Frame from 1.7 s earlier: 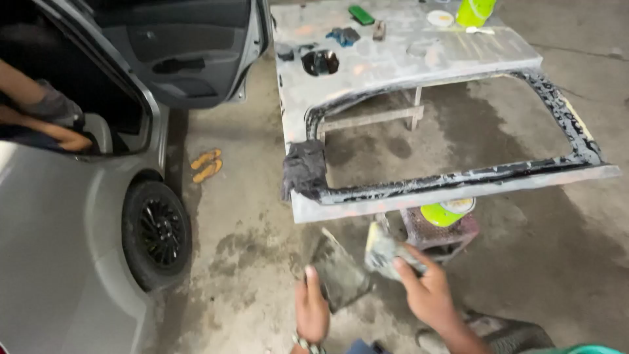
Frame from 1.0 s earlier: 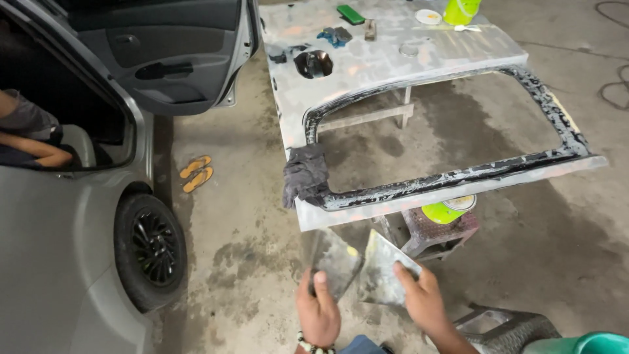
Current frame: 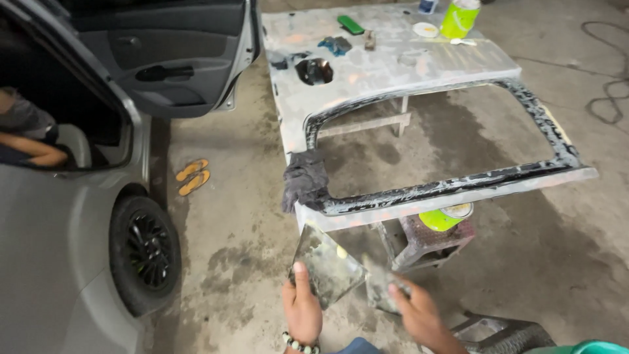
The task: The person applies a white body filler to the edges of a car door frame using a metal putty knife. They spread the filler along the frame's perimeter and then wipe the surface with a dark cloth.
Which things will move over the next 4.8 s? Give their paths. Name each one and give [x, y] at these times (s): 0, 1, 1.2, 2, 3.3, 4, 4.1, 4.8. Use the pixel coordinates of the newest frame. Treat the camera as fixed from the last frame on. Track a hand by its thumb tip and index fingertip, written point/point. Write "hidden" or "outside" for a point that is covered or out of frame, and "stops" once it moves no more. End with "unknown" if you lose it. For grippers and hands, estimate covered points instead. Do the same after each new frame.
metal putty scraper: [326, 264] [328, 270] [332, 269] [337, 272] [331, 271] [340, 271] stops
metal putty scraper: [383, 286] [389, 290] [376, 285] [372, 270] [386, 275] [359, 271] stops
left hand: [298, 266]/[313, 289] [300, 272]/[312, 292] [319, 280]/[315, 271] [319, 280]/[324, 277] [311, 278]/[324, 287] [331, 279]/[339, 271] stops
right hand: [393, 288]/[393, 276] [397, 292]/[397, 279] [386, 282]/[388, 268] [381, 273]/[376, 259] [398, 278]/[395, 262] [370, 292]/[361, 266] stops

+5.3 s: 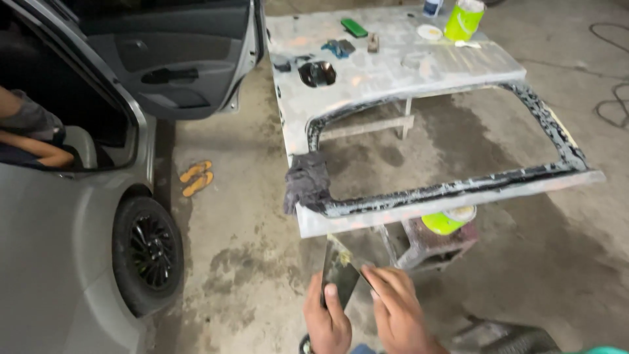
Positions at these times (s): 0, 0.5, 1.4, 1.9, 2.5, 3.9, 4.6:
metal putty scraper: [339, 272] [327, 267] [329, 273] [322, 271] [324, 276] [364, 305] [349, 276]
metal putty scraper: [364, 273] [365, 263] [370, 253] [372, 290] [356, 277] [386, 264] [378, 272]
left hand: [329, 282]/[337, 268] [303, 273]/[322, 288] [304, 276]/[315, 293] [305, 283]/[308, 273] [294, 279]/[314, 277] [349, 277]/[372, 282] [332, 286]/[333, 275]
right hand: [378, 292]/[368, 268] [380, 287]/[370, 263] [386, 268]/[376, 251] [381, 284]/[380, 274] [365, 289]/[355, 268] [394, 245]/[380, 247] [380, 269]/[382, 257]

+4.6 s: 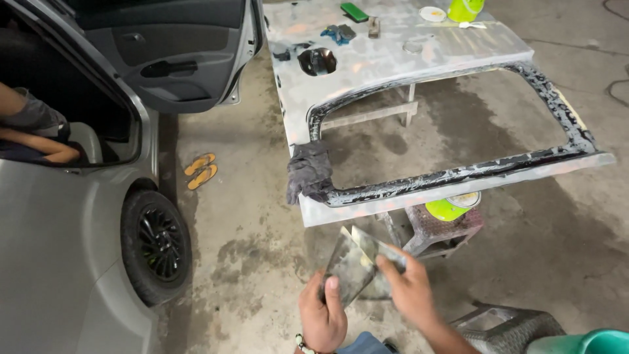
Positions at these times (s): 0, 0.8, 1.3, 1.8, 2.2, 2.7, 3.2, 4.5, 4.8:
metal putty scraper: [349, 267] [321, 271] [317, 267] [316, 275] [332, 276] [341, 268] [321, 267] [335, 265] [334, 265]
metal putty scraper: [378, 263] [368, 243] [356, 257] [382, 264] [369, 290] [365, 274] [358, 270] [353, 256] [353, 264]
left hand: [332, 278]/[333, 267] [295, 269]/[311, 278] [289, 268]/[305, 275] [291, 262]/[305, 257] [310, 259]/[328, 259] [339, 277]/[335, 262] [283, 267]/[297, 263] [327, 269]/[335, 261] [325, 267]/[333, 262]
right hand: [381, 260]/[383, 248] [383, 251]/[380, 231] [368, 270]/[362, 250] [393, 252]/[390, 247] [367, 257]/[368, 260] [368, 269]/[370, 260] [367, 275]/[356, 263] [367, 283]/[353, 257] [368, 297]/[352, 269]

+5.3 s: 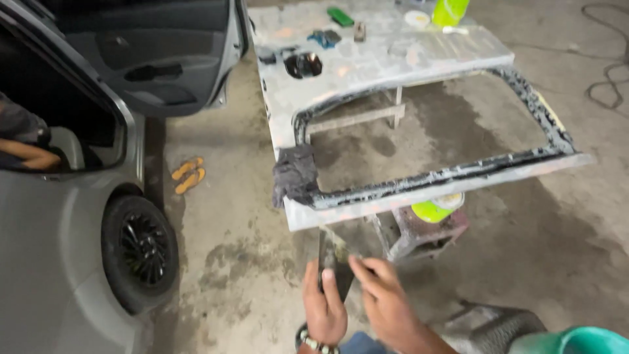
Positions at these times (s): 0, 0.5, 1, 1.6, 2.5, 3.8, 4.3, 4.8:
metal putty scraper: [335, 263] [356, 270] [381, 293] [362, 322] outside [380, 319] [357, 261] [327, 209]
metal putty scraper: [351, 255] [369, 270] [398, 287] [384, 311] outside [405, 315] [400, 240] [383, 226]
left hand: [328, 270]/[333, 259] [349, 273]/[353, 263] [374, 303]/[375, 288] [359, 335]/[356, 314] outside [373, 334]/[370, 309] [327, 270]/[339, 260] [297, 207]/[312, 201]
right hand: [367, 287]/[354, 259] [389, 298]/[376, 274] [415, 311]/[397, 284] [401, 338]/[380, 311] outside [417, 336]/[404, 314] [420, 257]/[407, 236] [392, 228]/[382, 216]

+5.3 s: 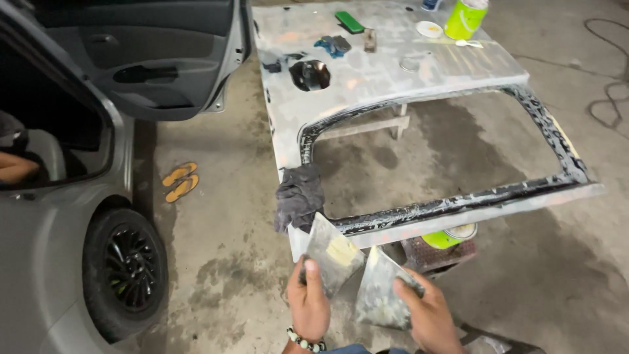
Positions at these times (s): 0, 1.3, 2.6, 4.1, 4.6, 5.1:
metal putty scraper: [331, 256] [359, 254] [392, 240] [336, 298] [353, 279] [371, 286]
metal putty scraper: [384, 290] [404, 265] [407, 218] [380, 268] [409, 301] [394, 239]
left hand: [312, 265]/[314, 256] [337, 247]/[347, 244] [398, 244]/[391, 241] [325, 292]/[330, 293] [342, 282]/[346, 280] [364, 288]/[367, 289]
right hand: [398, 284]/[396, 271] [427, 259]/[419, 260] [420, 213]/[417, 202] [388, 270]/[385, 264] [416, 289]/[411, 285] [398, 236]/[393, 226]

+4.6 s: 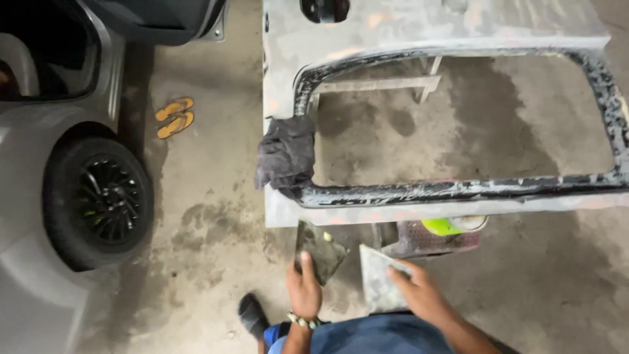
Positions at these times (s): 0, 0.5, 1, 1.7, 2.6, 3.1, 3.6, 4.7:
metal putty scraper: [319, 252] [343, 258] [341, 252] [332, 249] [331, 250] [331, 250] [330, 254] [330, 258]
metal putty scraper: [381, 278] [376, 212] [359, 206] [353, 210] [357, 216] [360, 217] [361, 221] [369, 224]
left hand: [305, 254]/[313, 251] [334, 260]/[338, 260] [330, 253]/[339, 253] [319, 252]/[330, 247] [317, 252]/[327, 248] [318, 253]/[329, 255] [315, 256]/[326, 258] [314, 260]/[325, 261]
right hand: [391, 269]/[388, 261] [380, 210]/[379, 197] [360, 209]/[355, 203] [363, 218]/[352, 206] [366, 233]/[352, 213] [372, 234]/[355, 217] [367, 244]/[353, 219] [375, 241]/[363, 222]

